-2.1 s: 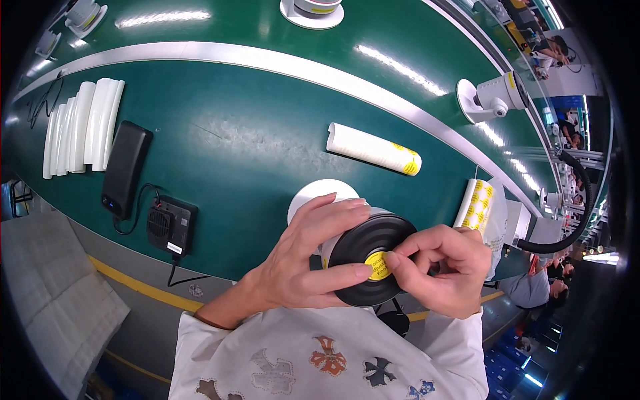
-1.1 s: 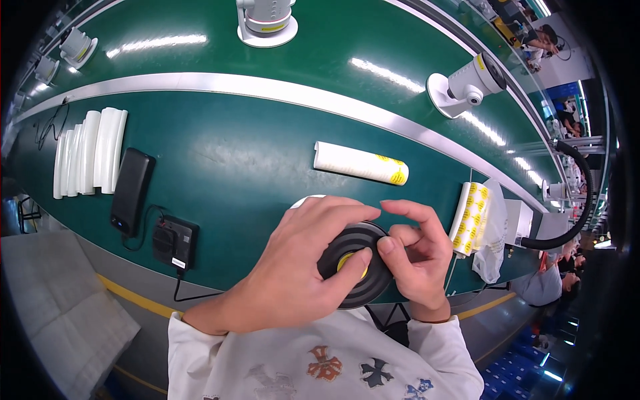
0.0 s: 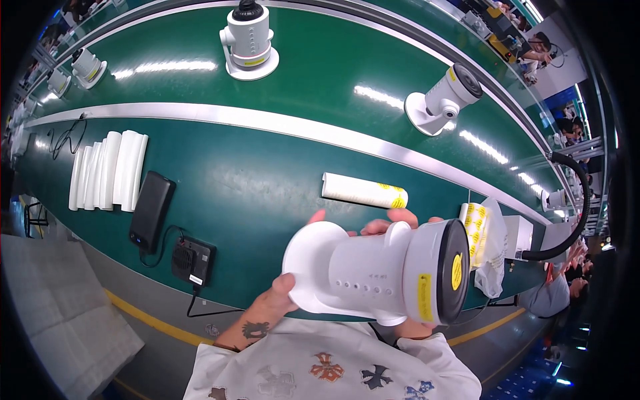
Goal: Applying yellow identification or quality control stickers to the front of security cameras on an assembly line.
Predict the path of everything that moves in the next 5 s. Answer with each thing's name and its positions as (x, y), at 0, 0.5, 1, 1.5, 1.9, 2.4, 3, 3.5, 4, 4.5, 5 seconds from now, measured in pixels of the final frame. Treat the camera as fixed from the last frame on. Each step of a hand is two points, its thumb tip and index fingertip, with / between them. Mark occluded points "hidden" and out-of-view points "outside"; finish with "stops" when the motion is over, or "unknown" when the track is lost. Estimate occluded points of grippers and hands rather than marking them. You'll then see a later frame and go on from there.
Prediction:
white security camera with black face: (375, 272) (351, 272) (347, 256) (343, 161) (337, 40) (313, 38) stops
white security camera with black face: (443, 100) (443, 100) (443, 100) (443, 100) (443, 100) (405, 69) (358, 269) (367, 273) stops
curled white sheet of yellow stickers: (365, 191) (365, 191) (365, 191) (365, 191) (365, 191) (353, 173) (363, 165) (384, 182) (368, 186) (330, 198) (330, 198)
round yellow sticker: (457, 271) (376, 264) hidden hidden hidden hidden hidden hidden hidden hidden hidden
round yellow sticker: hidden hidden hidden hidden hidden hidden (405, 185) (433, 212) (424, 208) (386, 301) (386, 290)
left hand: (294, 277)/(324, 213) (281, 241)/(327, 221) (301, 247)/(307, 189) (236, 156)/(284, 126) (326, 183)/(313, 153) (331, 187)/(324, 166) (322, 151)/(320, 135) (355, 165)/(348, 142) (341, 173)/(331, 163) (305, 199)/(281, 171) (358, 309)/(367, 292)
right hand: (441, 261)/(423, 220) (385, 322)/(358, 237) (371, 290)/(368, 210) (358, 156)/(354, 112) (303, 37)/(328, 24) (403, 59)/(410, 35) (354, 307)/(356, 248) (439, 221)/(443, 196) (436, 212)/(444, 206) (396, 305)/(403, 300) (396, 288)/(408, 283)

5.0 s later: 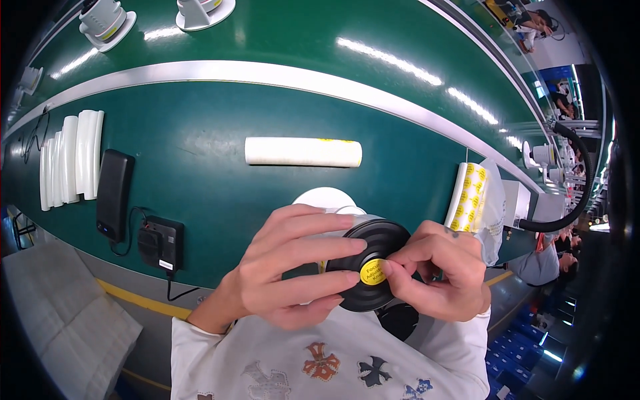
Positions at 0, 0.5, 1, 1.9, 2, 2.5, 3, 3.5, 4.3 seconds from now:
white security camera with black face: (350, 250) (350, 251) (349, 250) (351, 251) (353, 250) (351, 257) (352, 250) (363, 245) (381, 263)
round yellow sticker: (374, 272) (373, 272) (373, 272) (362, 267) (361, 263) (361, 269) (363, 263) (427, 248) (456, 262)
left hand: (341, 296)/(351, 275) (340, 294)/(352, 280) (338, 294)/(353, 281) (368, 265)/(391, 192) (370, 255)/(387, 182) (355, 277)/(389, 195) (363, 257)/(353, 164) (269, 243)/(285, 169) (296, 217)/(340, 188)
right hand: (385, 267)/(401, 264) (386, 267)/(400, 264) (386, 265)/(399, 262) (386, 230)/(394, 195) (387, 229)/(395, 190) (383, 230)/(389, 193) (350, 304)/(348, 205) (480, 291)/(420, 184) (435, 325)/(461, 215)

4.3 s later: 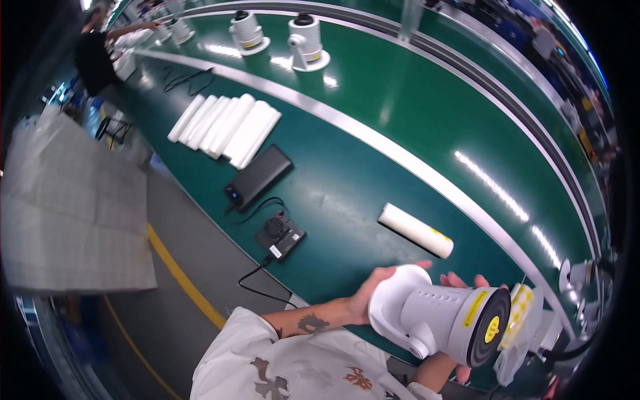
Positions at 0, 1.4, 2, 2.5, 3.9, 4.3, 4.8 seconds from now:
white security camera with black face: (440, 318) (491, 301) (526, 183) (518, 162) stops
white security camera with black face: (574, 275) (574, 275) (574, 275) (574, 275) (561, 238) (429, 290) (437, 290)
curled white sheet of yellow stickers: (416, 230) (416, 230) (418, 234) (446, 221) (451, 209) (455, 213) (474, 251)
left hand: (395, 267)/(428, 265) (413, 246)/(428, 218) (412, 244)/(422, 222) (435, 233)/(445, 213) (431, 210)/(430, 185) (435, 211)/(429, 193) (450, 244)/(461, 225)
right hand: (463, 371)/(506, 286) (455, 312)/(471, 277) (514, 151)/(529, 147) (442, 238)/(462, 215) (553, 254)/(556, 261) (412, 322)/(435, 314) (485, 288)/(495, 278)

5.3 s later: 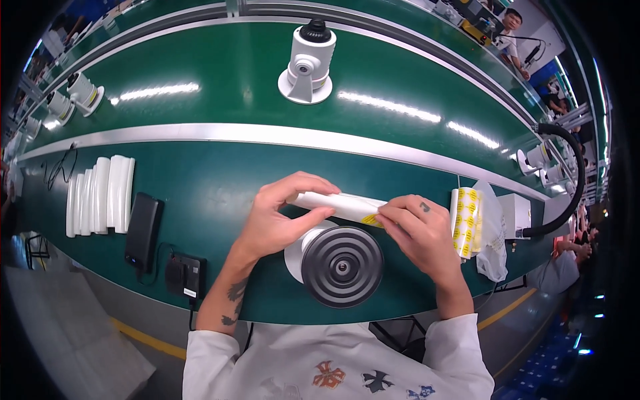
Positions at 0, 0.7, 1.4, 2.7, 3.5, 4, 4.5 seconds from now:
white security camera with black face: (333, 262) (333, 262) (337, 262) (336, 261) (339, 266) (331, 269) (375, 269)
curled white sheet of yellow stickers: (337, 206) (296, 188) stops
round yellow sticker: (371, 219) (354, 286) (354, 271) (344, 266) (340, 267) (337, 275) hidden
left hand: (330, 213)/(332, 193) (277, 207)/(255, 185) (320, 290)/(330, 271) (351, 267)/(359, 210) (352, 276)/(362, 217) (330, 277)/(335, 206) (278, 286)/(315, 214)
right hand: (384, 221)/(387, 212) (370, 290)/(381, 284) (370, 268)/(382, 267) (367, 252)/(379, 236) (363, 250)/(371, 232) (343, 302)/(323, 232) (424, 328)/(400, 211)

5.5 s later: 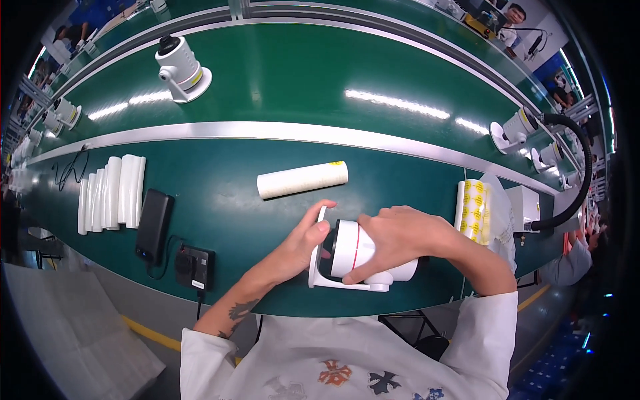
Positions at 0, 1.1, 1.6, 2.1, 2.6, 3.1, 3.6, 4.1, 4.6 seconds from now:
white security camera with black face: (360, 252) (380, 75) (360, 73) stops
white security camera with black face: (513, 131) (513, 131) (501, 124) (488, 115) (358, 272) (395, 264) stops
curled white sheet of yellow stickers: (302, 180) (301, 178) (300, 179) (307, 178) (309, 185) (331, 192) (359, 190) (349, 198) hidden
round yellow sticker: (338, 164) (332, 166) (332, 168) (340, 167) (339, 166) (367, 191) (400, 202) (393, 206) hidden
left hand: (329, 219)/(336, 205) (308, 195)/(310, 182) (312, 189)/(305, 164) (320, 186)/(311, 161) (330, 198)/(335, 180) (358, 202)/(361, 184) (388, 206)/(399, 190) (378, 211)/(390, 196) unknown
right hand: (352, 286)/(378, 240) (364, 54)/(389, 39) (485, 135)/(495, 138) (487, 126)/(486, 134) (371, 295)/(383, 271) (423, 226)/(422, 214) (405, 208)/(406, 198) (396, 211)/(400, 204) (397, 211)/(399, 203)

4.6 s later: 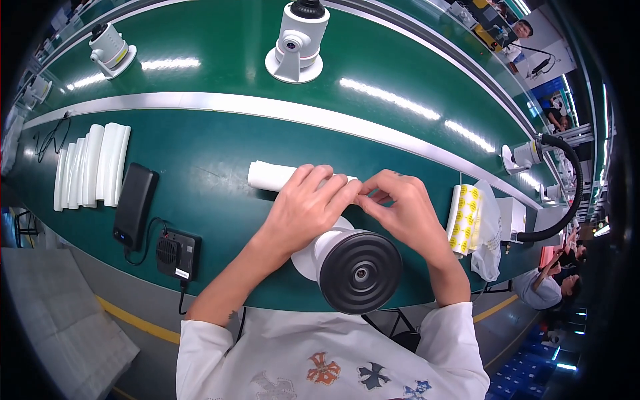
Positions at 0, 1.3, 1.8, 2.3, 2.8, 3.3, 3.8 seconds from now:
right hand: (359, 201)/(363, 191) (381, 275)/(390, 271) (376, 280)/(386, 276) (379, 273)/(391, 271) (378, 272)/(390, 269) (389, 251)/(398, 208) (381, 245)/(382, 204)

